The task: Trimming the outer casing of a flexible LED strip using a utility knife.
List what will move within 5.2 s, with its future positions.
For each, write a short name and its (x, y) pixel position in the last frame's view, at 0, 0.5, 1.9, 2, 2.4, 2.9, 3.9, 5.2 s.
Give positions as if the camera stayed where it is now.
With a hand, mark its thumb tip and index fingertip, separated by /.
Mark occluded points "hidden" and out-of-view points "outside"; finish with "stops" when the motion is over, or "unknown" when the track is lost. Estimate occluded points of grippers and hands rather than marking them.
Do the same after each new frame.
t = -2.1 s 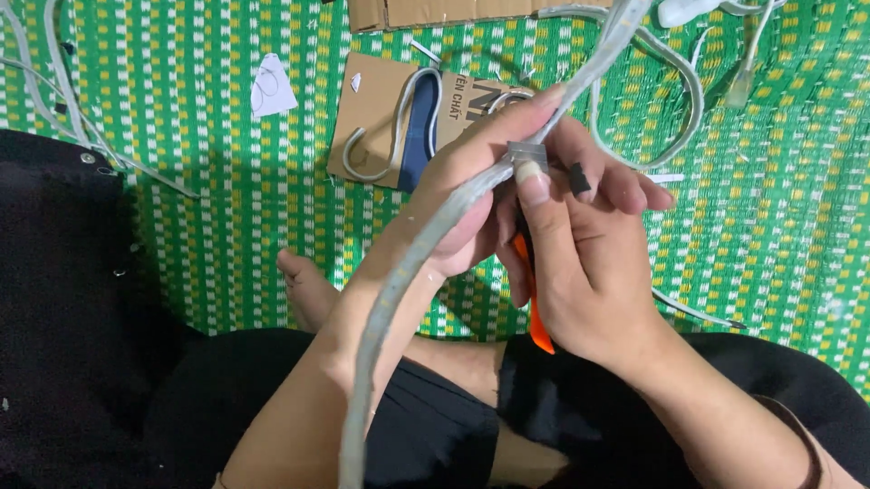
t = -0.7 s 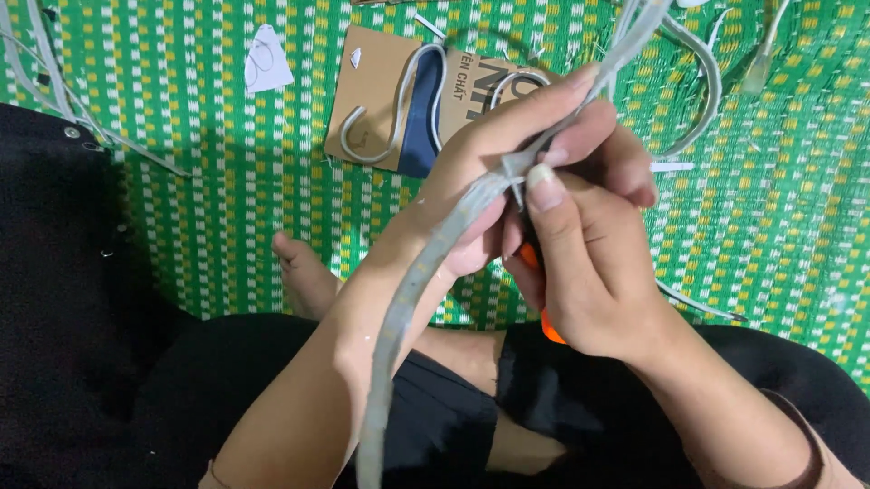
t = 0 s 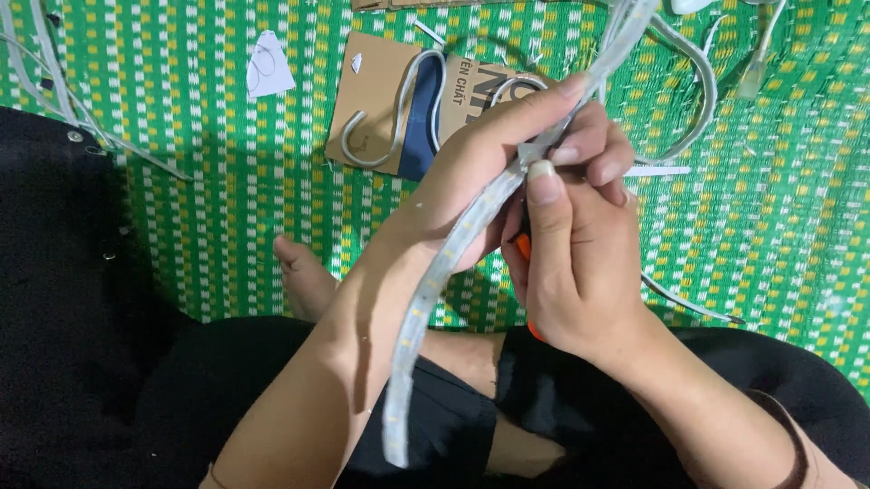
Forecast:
translucent flexible LED strip: (508, 182) (501, 189) (501, 183) (491, 189) (491, 192) (489, 196) (512, 178) (521, 180)
orange and black utility knife: (525, 242) (524, 249) (519, 240) (527, 251) (520, 247) (506, 243) (501, 235) (518, 231)
left hand: (572, 83)/(557, 163) (574, 87)/(540, 168) (557, 76)/(524, 169) (554, 74)/(521, 171) (539, 67)/(535, 154) (541, 72)/(524, 157) (545, 69)/(532, 149) (571, 98)/(553, 183)
right hand: (539, 172)/(516, 252) (529, 181)/(513, 260) (486, 261)/(485, 250) (542, 211)/(497, 245) (534, 190)/(500, 224) (516, 200)/(497, 226) (520, 203)/(503, 234) (535, 201)/(516, 261)

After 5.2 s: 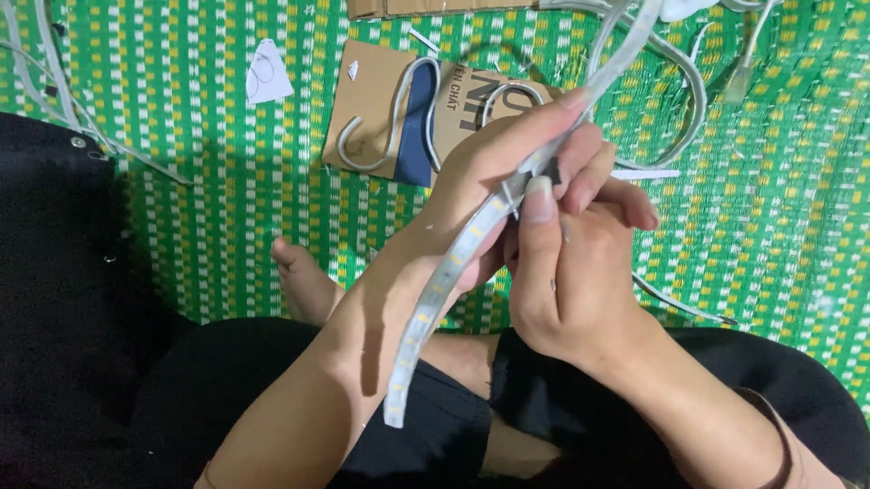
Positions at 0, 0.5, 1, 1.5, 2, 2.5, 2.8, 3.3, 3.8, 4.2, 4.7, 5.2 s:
translucent flexible LED strip: (519, 181) (519, 171) (528, 158) (529, 156) (531, 159) (532, 148) (534, 148) (538, 151) (533, 146) (524, 144) stops
orange and black utility knife: (517, 231) (538, 239) (541, 212) (537, 263) (548, 261) (559, 257) (557, 250) (547, 249) (543, 242) (533, 241) (528, 238) (520, 247)
left hand: (571, 98)/(552, 183) (561, 77)/(580, 163) (546, 95)/(555, 128) (558, 97)/(625, 140) (569, 85)/(553, 165) (570, 93)/(578, 176) (592, 87)/(651, 196) (577, 88)/(564, 177) (570, 83)/(573, 162) (567, 86)/(540, 153) (563, 75)/(536, 140) (565, 83)/(546, 145)
right hand: (534, 201)/(513, 261) (556, 175)/(518, 236) (547, 165)/(522, 197) (539, 197)/(501, 238) (555, 209)/(514, 245) (571, 203)/(526, 247) (580, 180)/(527, 241) (570, 174)/(521, 224) (560, 167)/(522, 216) (539, 173)/(513, 230) (527, 178)/(509, 232) (521, 192)/(510, 252)

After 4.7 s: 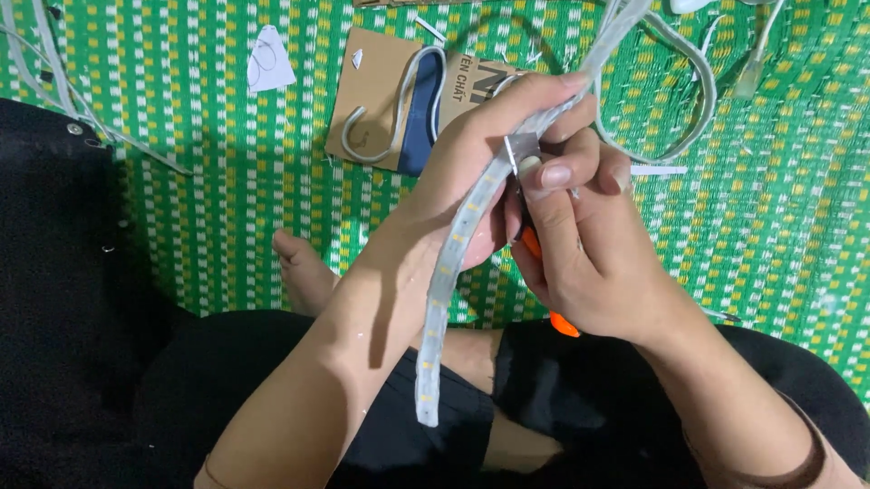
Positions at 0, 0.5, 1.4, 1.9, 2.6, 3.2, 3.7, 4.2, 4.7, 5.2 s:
translucent flexible LED strip: (523, 136) (528, 140) (530, 145) (529, 142) (523, 139) (554, 135) (550, 100) (533, 113) (556, 124) (563, 128)
orange and black utility knife: (531, 238) (524, 247) (535, 252) (522, 252) (518, 256) (610, 202) (616, 231) (640, 229) (565, 250) (553, 261)
left hand: (567, 77)/(540, 141) (569, 84)/(550, 146) (569, 70)/(559, 154) (567, 78)/(545, 143) (555, 73)/(540, 138) (564, 100)/(559, 80) (515, 35)/(583, 72) (540, 57)/(542, 117) (567, 80)/(608, 106) (583, 78)/(633, 103)
right hand: (530, 179)/(513, 232) (525, 192)/(514, 252) (550, 189)/(515, 242) (519, 192)/(505, 253) (516, 202)/(508, 254) (542, 172)/(546, 188) (562, 199)/(545, 209) (655, 129)/(571, 222) (558, 171)/(533, 252) (550, 182)/(525, 253)

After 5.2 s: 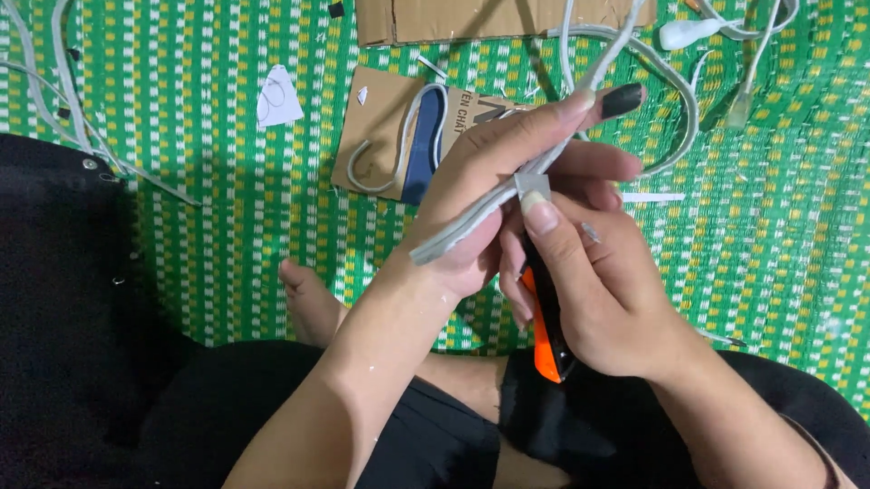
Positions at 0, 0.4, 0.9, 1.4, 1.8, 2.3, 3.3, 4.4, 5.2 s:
translucent flexible LED strip: (548, 158) (545, 160) (547, 146) (551, 171) (558, 153) (537, 154) (544, 153) (541, 137) (543, 149)
orange and black utility knife: (542, 283) (541, 280) (528, 280) (514, 295) (531, 274) (533, 277) (528, 282) (567, 249) (551, 258)
left hand: (565, 112)/(612, 133) (566, 115)/(599, 150) (552, 112)/(607, 121) (555, 121)/(596, 147) (553, 103)/(611, 144) (549, 112)/(577, 137) (551, 101)/(582, 141) (526, 80)/(556, 109) (535, 93)/(537, 169)
right hand: (538, 208)/(515, 275) (538, 205)/(522, 271) (521, 209)/(511, 278) (511, 228)/(502, 297) (550, 201)/(512, 265) (529, 200)/(522, 283) (524, 209)/(510, 285) (504, 229)/(504, 216) (523, 225)/(518, 266)

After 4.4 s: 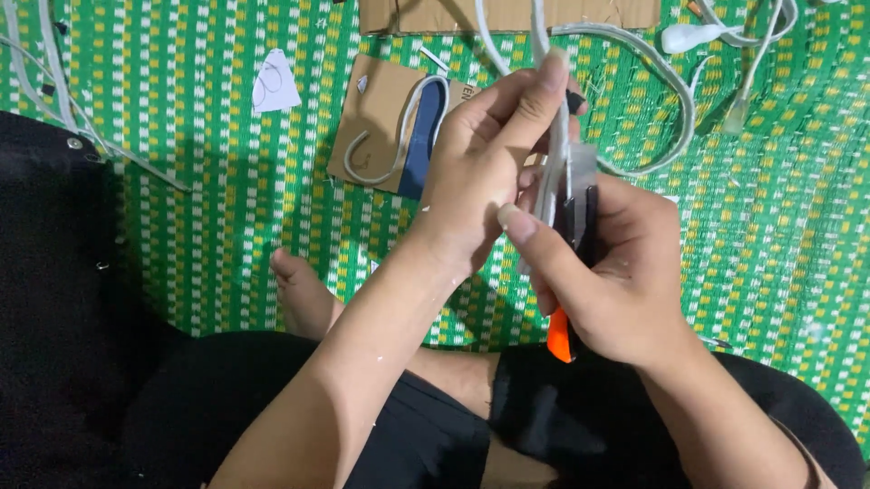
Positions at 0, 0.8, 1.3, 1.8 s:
translucent flexible LED strip: (559, 136) (564, 147) (559, 149) (554, 153)
orange and black utility knife: (578, 250) (562, 258) (547, 262) (542, 265)
left hand: (550, 77)/(574, 108) (561, 89)/(555, 168) (570, 104)/(557, 178) (575, 110)/(568, 179)
right hand: (515, 227)/(515, 214) (535, 224)/(527, 264) (526, 206)/(520, 271) (537, 190)/(531, 269)

